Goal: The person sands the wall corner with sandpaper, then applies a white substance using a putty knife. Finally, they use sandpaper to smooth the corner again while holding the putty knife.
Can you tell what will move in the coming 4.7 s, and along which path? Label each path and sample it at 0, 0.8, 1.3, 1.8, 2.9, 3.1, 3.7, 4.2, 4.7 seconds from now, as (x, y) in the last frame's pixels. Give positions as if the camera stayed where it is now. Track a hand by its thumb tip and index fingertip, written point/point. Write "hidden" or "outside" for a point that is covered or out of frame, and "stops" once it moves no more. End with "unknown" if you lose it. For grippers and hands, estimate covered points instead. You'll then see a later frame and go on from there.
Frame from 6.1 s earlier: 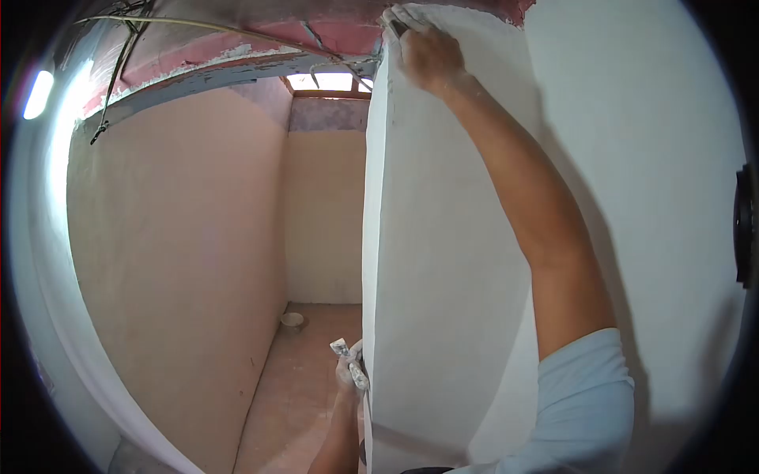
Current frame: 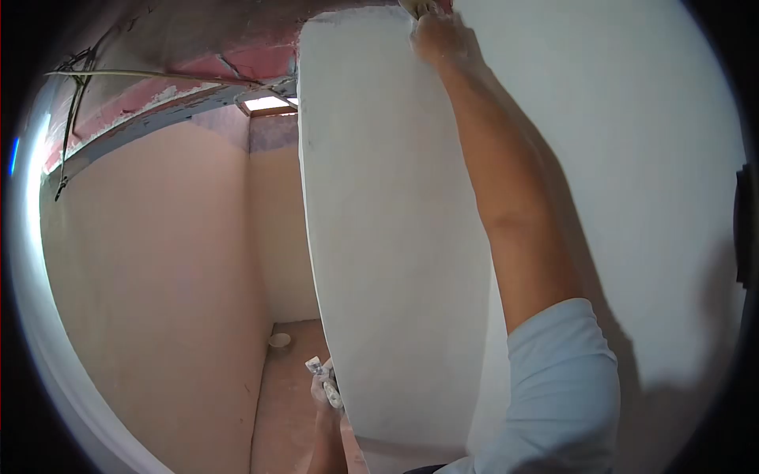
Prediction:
rectangular gray-green sandpaper sheet: (420, 7) (430, 12) (439, 29) (418, 77) (250, 170) (291, 25) (344, 27) (335, 30) (330, 38)
narrow plaster-stained putty knife: hidden (323, 381) (324, 381) (323, 381) (454, 275) (454, 274) (437, 275) stops
right hand: (421, 33)/(424, 28) (437, 40)/(443, 36) (443, 53)/(448, 48) (429, 105)/(440, 116) (476, 305)/(457, 298) (474, 299)/(460, 292) (463, 300)/(457, 293) stops

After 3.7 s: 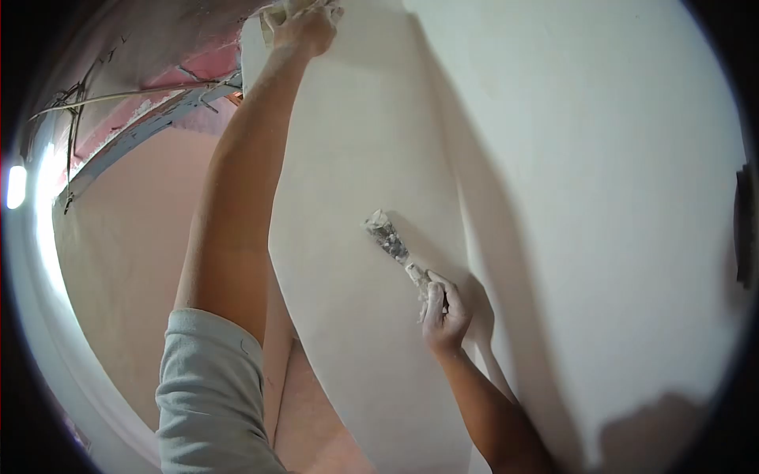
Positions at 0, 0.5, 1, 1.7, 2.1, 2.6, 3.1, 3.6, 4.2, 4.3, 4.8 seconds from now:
rectangular gray-green sandpaper sheet: (285, 17) (278, 22) (276, 30) (278, 24) (303, 22) (301, 26) (319, 36) (326, 19) (350, 39) (335, 29) (360, 28)
narrow plaster-stained putty knife: (402, 257) (403, 261) (404, 263) (442, 255) (439, 255) (439, 256) stops
left hand: (337, 17)/(334, 6) (319, 24)/(313, 20) (326, 21)/(310, 18) (321, 30)/(312, 15) (330, 23)/(318, 11) (338, 21)/(324, 2) (344, 32)/(326, 18) (344, 30)/(342, 18) (367, 45)/(368, 30) (363, 41)/(367, 23) (369, 36)/(370, 25)
right hand: (431, 285)/(427, 277) (431, 287)/(428, 278) (432, 286)/(425, 279) (430, 287)/(441, 274) (435, 285)/(443, 273) (438, 286)/(446, 274) (436, 288)/(443, 277) stops

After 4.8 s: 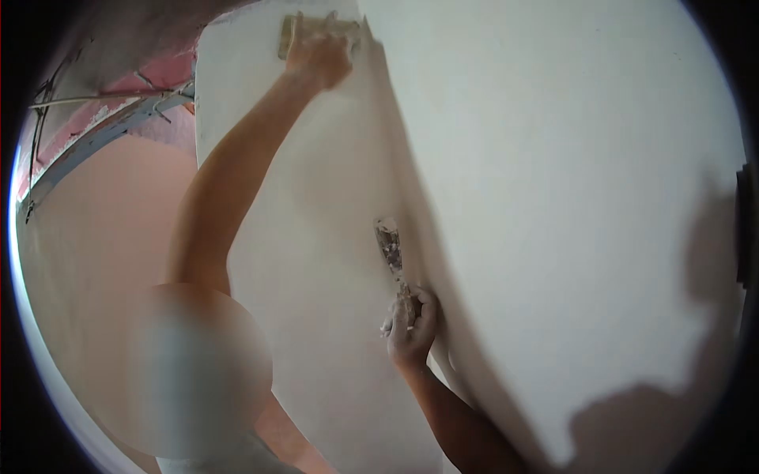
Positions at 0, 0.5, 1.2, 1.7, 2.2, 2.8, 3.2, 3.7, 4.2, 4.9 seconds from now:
rectangular gray-green sandpaper sheet: (318, 37) (287, 17) (315, 13) (295, 7) (322, 29) (327, 52) (332, 46) (300, 20) (329, 40) (323, 39)
left hand: (326, 44)/(327, 34) (322, 24)/(315, 20) (334, 14)/(331, 5) (331, 8)/outside (346, 42)/(347, 27) (345, 62)/(350, 45) (347, 55)/(353, 38) (336, 26)/(339, 16) (348, 43)/(348, 32) (350, 43)/(346, 33)

